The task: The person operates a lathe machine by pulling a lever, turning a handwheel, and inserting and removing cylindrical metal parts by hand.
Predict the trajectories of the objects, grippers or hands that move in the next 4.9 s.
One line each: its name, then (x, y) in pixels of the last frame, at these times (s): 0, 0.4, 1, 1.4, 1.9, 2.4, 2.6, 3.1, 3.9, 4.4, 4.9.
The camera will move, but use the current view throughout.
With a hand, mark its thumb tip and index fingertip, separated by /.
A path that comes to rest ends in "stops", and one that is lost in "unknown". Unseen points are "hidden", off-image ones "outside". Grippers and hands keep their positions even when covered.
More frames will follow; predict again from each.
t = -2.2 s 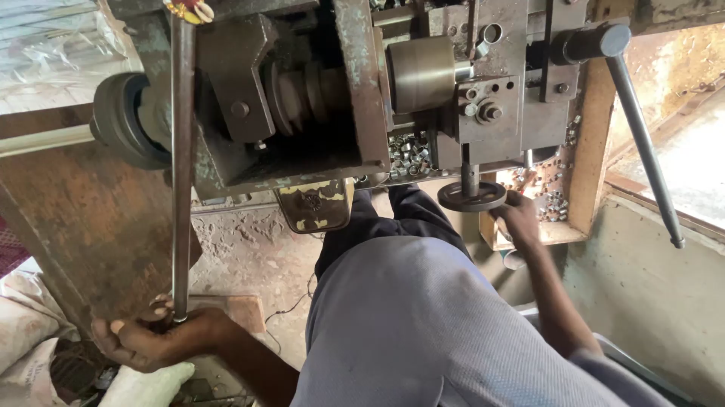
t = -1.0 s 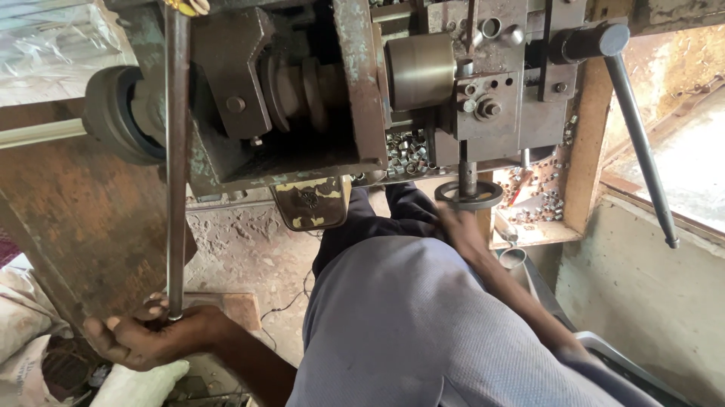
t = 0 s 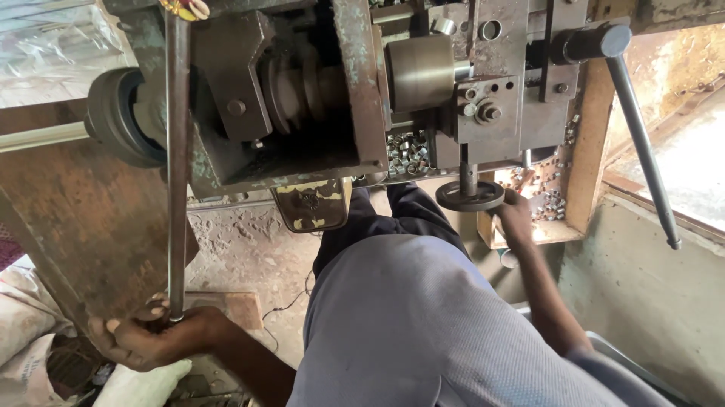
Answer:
left hand: (121, 329)/(141, 312) (115, 337)/(145, 321) (134, 311)/(116, 319) (132, 309)/(117, 311) (136, 310)/(105, 325) (131, 310)/(106, 318) (132, 312)/(112, 314) (119, 329)/(111, 308) (162, 304)/(133, 319) (141, 303)/(114, 316) (132, 311)/(110, 316)
right hand: (490, 202)/(487, 191) (504, 193)/(479, 203) (517, 185)/(487, 211) (489, 197)/(478, 195) (454, 205)/(443, 198) (444, 218)/(444, 224) (507, 190)/(481, 198) (524, 182)/(490, 194) (438, 206)/(437, 218) (481, 213)/(467, 211) (514, 186)/(485, 195)

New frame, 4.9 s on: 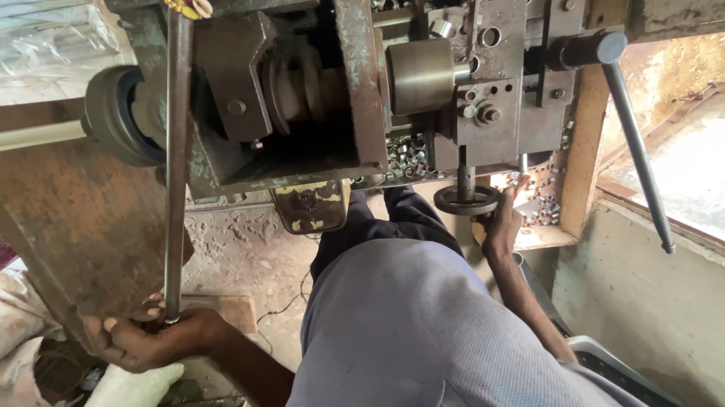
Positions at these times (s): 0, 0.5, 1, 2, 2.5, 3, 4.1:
left hand: (128, 312)/(107, 316) (123, 322)/(113, 311) (140, 302)/(113, 314) (139, 306)/(110, 316) (120, 330)/(138, 316) (138, 307)/(116, 312) (137, 312)/(140, 313)
right hand: (511, 190)/(482, 199) (520, 188)/(484, 201) (485, 208)/(479, 209) (452, 217)/(444, 225) (527, 186)/(498, 207) (442, 205)/(439, 202) (445, 215)/(443, 214)

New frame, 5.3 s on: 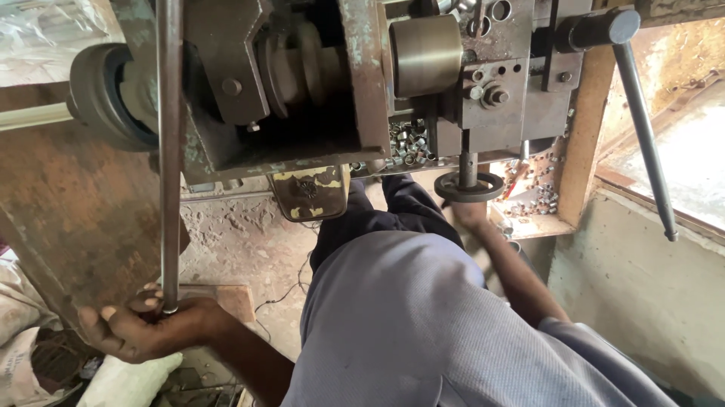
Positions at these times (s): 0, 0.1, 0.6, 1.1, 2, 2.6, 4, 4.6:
left hand: (132, 305)/(103, 307) (127, 310)/(106, 306) (106, 315)/(93, 304) (135, 297)/(101, 309) (124, 316)/(110, 303) (150, 298)/(126, 309) (123, 313)/(105, 308) (129, 308)/(112, 305)
right hand: (444, 190)/(447, 200) (489, 187)/(478, 196) (447, 193)/(440, 184) (441, 203)/(437, 213) (498, 183)/(472, 197) (445, 197)/(438, 198) (525, 171)/(486, 186) (483, 193)/(476, 200)

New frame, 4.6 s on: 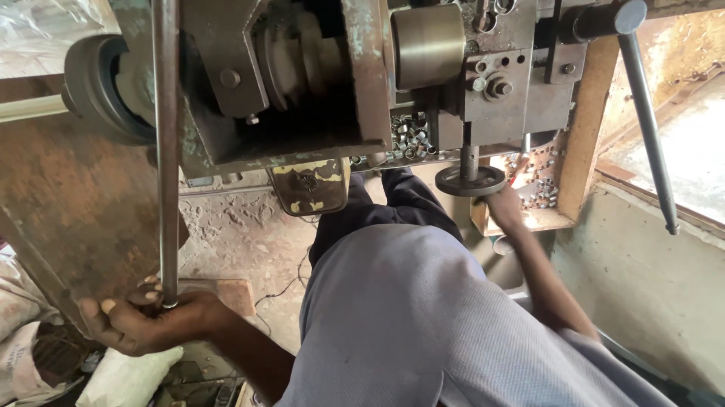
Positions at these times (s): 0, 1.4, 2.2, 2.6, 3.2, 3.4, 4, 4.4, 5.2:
left hand: (125, 302)/(107, 298) (106, 314)/(96, 292) (132, 296)/(107, 302) (147, 300)/(121, 302) (107, 315)/(86, 298) (103, 313)/(83, 296) (127, 292)/(105, 299) (121, 299)/(99, 296) (104, 300)/(108, 292)
right hand: (482, 190)/(475, 197) (522, 170)/(485, 183) (486, 192)/(477, 187) (458, 187)/(447, 182) (450, 203)/(445, 206) (508, 176)/(481, 189) (530, 168)/(484, 184) (484, 183)/(474, 190) (481, 195)/(470, 191)

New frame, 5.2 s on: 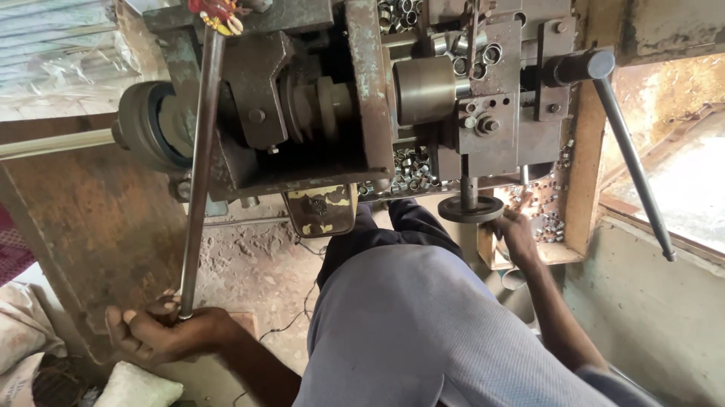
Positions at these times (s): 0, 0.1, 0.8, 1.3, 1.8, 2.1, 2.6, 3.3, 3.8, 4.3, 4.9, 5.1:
left hand: (139, 311)/(142, 304) (148, 309)/(128, 312) (134, 317)/(127, 301) (151, 306)/(136, 306) (167, 303)/(142, 309) (134, 313)/(123, 300) (139, 315)/(145, 302) (149, 314)/(129, 312) (173, 300)/(144, 312) (133, 318)/(120, 299) (156, 299)/(145, 304) (155, 302)/(151, 299)
right hand: (485, 221)/(475, 217) (466, 215)/(460, 208) (519, 196)/(488, 210) (458, 206)/(452, 205) (462, 205)/(454, 199) (479, 223)/(470, 223) (517, 199)/(488, 202) (464, 207)/(458, 225) (455, 221)/(447, 219) (487, 222)/(478, 221) (524, 197)/(487, 207) (524, 196)/(486, 208)

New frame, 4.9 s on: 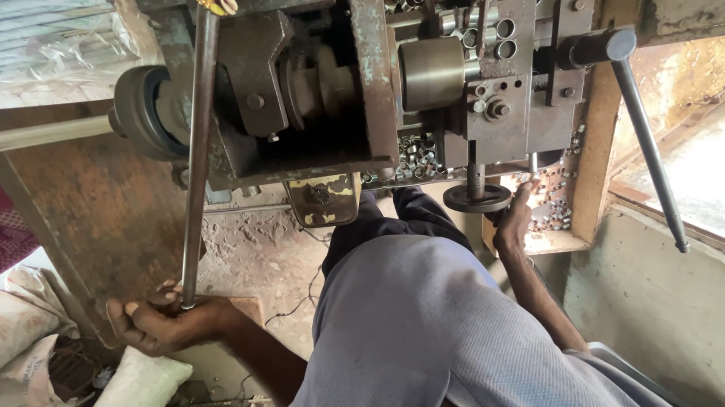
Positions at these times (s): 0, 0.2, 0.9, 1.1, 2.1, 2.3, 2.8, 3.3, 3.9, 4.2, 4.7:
left hand: (153, 294)/(143, 297) (152, 296)/(149, 292) (161, 295)/(135, 302) (172, 299)/(146, 308) (137, 311)/(120, 296) (130, 316)/(116, 295) (142, 308)/(135, 294) (160, 294)/(134, 300) (152, 298)/(132, 300) (158, 292)/(133, 298) (140, 307)/(129, 286)
right hand: (530, 188)/(492, 198) (531, 187)/(491, 199) (479, 220)/(473, 227) (453, 217)/(452, 211) (522, 190)/(489, 197) (534, 186)/(494, 193) (515, 198)/(483, 207) (480, 223)/(468, 229) (489, 212)/(478, 214) (456, 215)/(454, 224) (535, 182)/(497, 202)

